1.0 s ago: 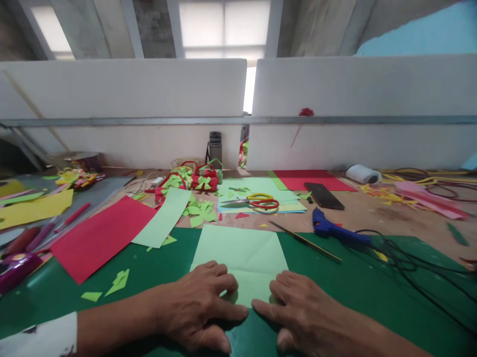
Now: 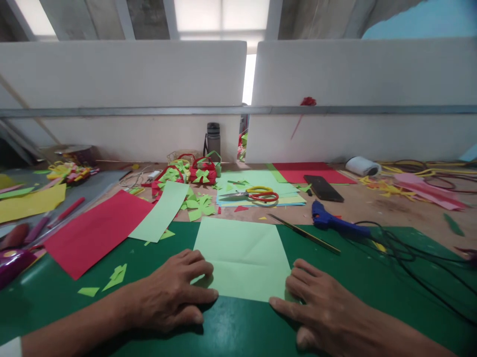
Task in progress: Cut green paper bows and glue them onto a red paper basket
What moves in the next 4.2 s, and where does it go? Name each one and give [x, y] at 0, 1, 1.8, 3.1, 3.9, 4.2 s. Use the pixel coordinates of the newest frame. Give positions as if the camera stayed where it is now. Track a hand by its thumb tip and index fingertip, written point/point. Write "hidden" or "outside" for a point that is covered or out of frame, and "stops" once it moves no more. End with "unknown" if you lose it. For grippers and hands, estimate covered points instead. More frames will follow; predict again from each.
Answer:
light green creased paper sheet: [238, 258] [239, 260] [252, 264] [231, 287] [229, 290] [230, 297]
left hand: [210, 331]/[216, 305] [165, 294]/[172, 286] [223, 261]/[224, 270] [229, 222]/[232, 226] [226, 279]/[242, 258] [228, 279]/[246, 266]
right hand: [290, 337]/[275, 314] [320, 322]/[315, 311] [303, 261]/[295, 262] [278, 248]/[271, 244] [322, 329]/[289, 309] [291, 317]/[265, 300]

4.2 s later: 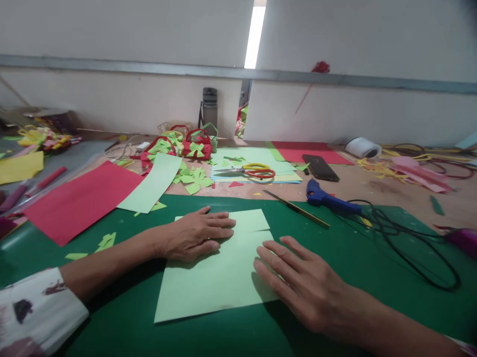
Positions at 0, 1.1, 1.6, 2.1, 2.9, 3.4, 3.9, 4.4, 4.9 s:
light green creased paper sheet: [221, 263] [222, 265] [221, 244] [226, 240] [229, 238] [228, 237] [227, 239] stops
left hand: [220, 247]/[238, 237] [218, 241]/[240, 239] [219, 245]/[237, 238] [216, 228]/[219, 207] [233, 289]/[238, 246] [235, 289]/[238, 245] [246, 313]/[238, 251] [239, 324]/[237, 252] [238, 328]/[237, 253]
right hand: [280, 280]/[255, 266] [286, 288]/[261, 273] [246, 241]/[264, 247] [244, 243]/[253, 243] [241, 234]/[254, 240] [240, 233]/[252, 240] [245, 232]/[255, 239] [247, 233]/[255, 240] [248, 234]/[256, 241]

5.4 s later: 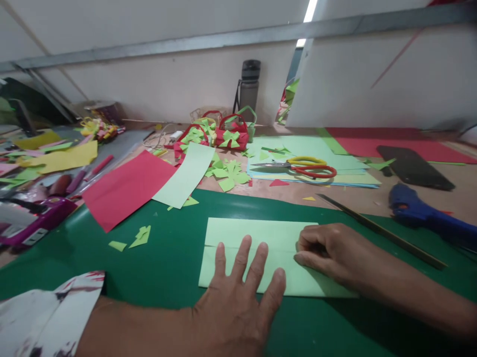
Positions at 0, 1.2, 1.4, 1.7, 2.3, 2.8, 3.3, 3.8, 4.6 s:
light green creased paper sheet: [273, 254] [261, 256] [265, 261] [264, 256] [269, 262] [266, 257] [263, 257] [276, 243] [266, 244]
left hand: outside/[284, 275] outside/[294, 287] outside/[292, 285] outside/[284, 288] outside/[309, 302] outside/[261, 290] [187, 322]/[197, 284] [290, 356]/[289, 284] [282, 330]/[280, 302]
right hand: [297, 252]/[314, 265] [349, 254]/[344, 257] [316, 328]/[303, 276] outside/[289, 285] outside/[357, 309] [336, 330]/[326, 320] [336, 323]/[325, 317] [331, 311]/[319, 297] [281, 279]/[306, 289]

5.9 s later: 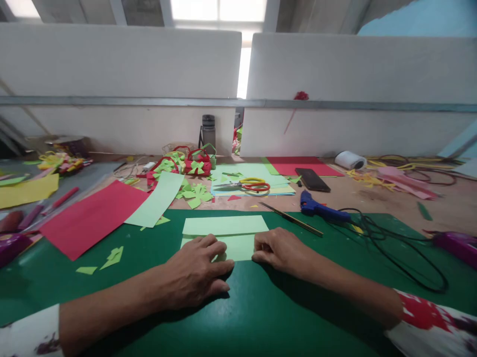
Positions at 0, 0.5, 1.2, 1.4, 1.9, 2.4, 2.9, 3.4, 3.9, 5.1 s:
light green creased paper sheet: [227, 237] [225, 239] [226, 237] [221, 241] [217, 245] [223, 248] [228, 248] [233, 252] [229, 254] [228, 235]
left hand: [232, 286]/[230, 273] [180, 275]/[190, 274] [214, 236]/[221, 224] [207, 223]/[209, 230] [199, 217]/[215, 215] unknown
right hand: [255, 256]/[259, 260] [256, 256]/[261, 260] [249, 250]/[251, 253] [240, 254]/[237, 245] [232, 281]/[230, 265] [248, 270]/[241, 262] [263, 241]/[261, 258] [278, 262]/[265, 265] [272, 267]/[272, 270] [269, 245]/[270, 257]

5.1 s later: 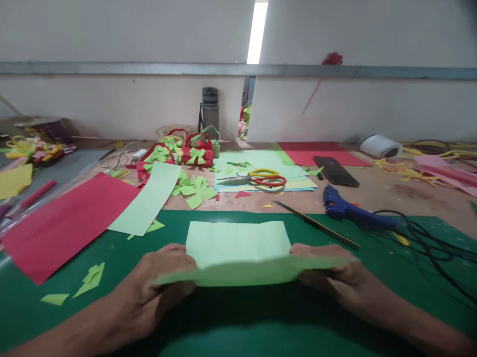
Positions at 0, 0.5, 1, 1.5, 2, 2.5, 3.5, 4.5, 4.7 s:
light green creased paper sheet: [240, 258] [241, 246] [242, 255] [238, 260] [236, 260] [242, 260] stops
left hand: [192, 279]/[192, 294] [196, 245]/[198, 222] [196, 262]/[193, 215] [187, 264]/[197, 232] [283, 308]/[273, 252] [263, 291]/[264, 250] [254, 287]/[253, 241] [255, 285]/[252, 237] [257, 284]/[251, 237]
right hand: [299, 275]/[299, 288] [289, 248]/[285, 209] [281, 263]/[268, 256] [281, 264]/[265, 261] [280, 270]/[268, 270] [276, 248]/[270, 247] [277, 249]/[271, 248] [274, 239]/[270, 243] [274, 239]/[271, 243]

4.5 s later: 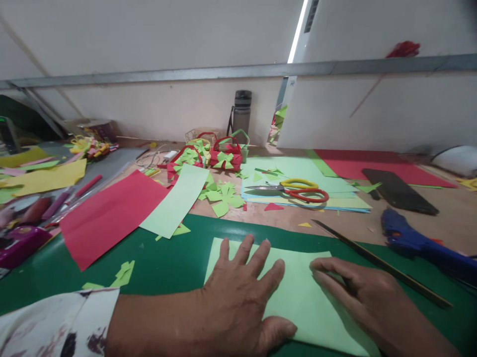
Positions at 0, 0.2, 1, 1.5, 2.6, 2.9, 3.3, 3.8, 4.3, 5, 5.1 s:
left hand: [295, 331]/[288, 264] [298, 331]/[286, 263] [291, 330]/[292, 274] [294, 336]/[290, 275] [282, 315]/[294, 277] [276, 329]/[310, 307] outside/[338, 335] outside/[330, 352] outside/[291, 348] [188, 345]/[211, 325] [184, 343]/[201, 325]
right hand: [317, 272]/[310, 274] [316, 271]/[310, 273] [326, 290]/[317, 291] [340, 297]/[346, 315] [342, 291]/[339, 306] [337, 288]/[314, 283] [327, 317]/[305, 283] outside/[308, 296] outside/[317, 329] outside/[343, 323] outside/[342, 320]

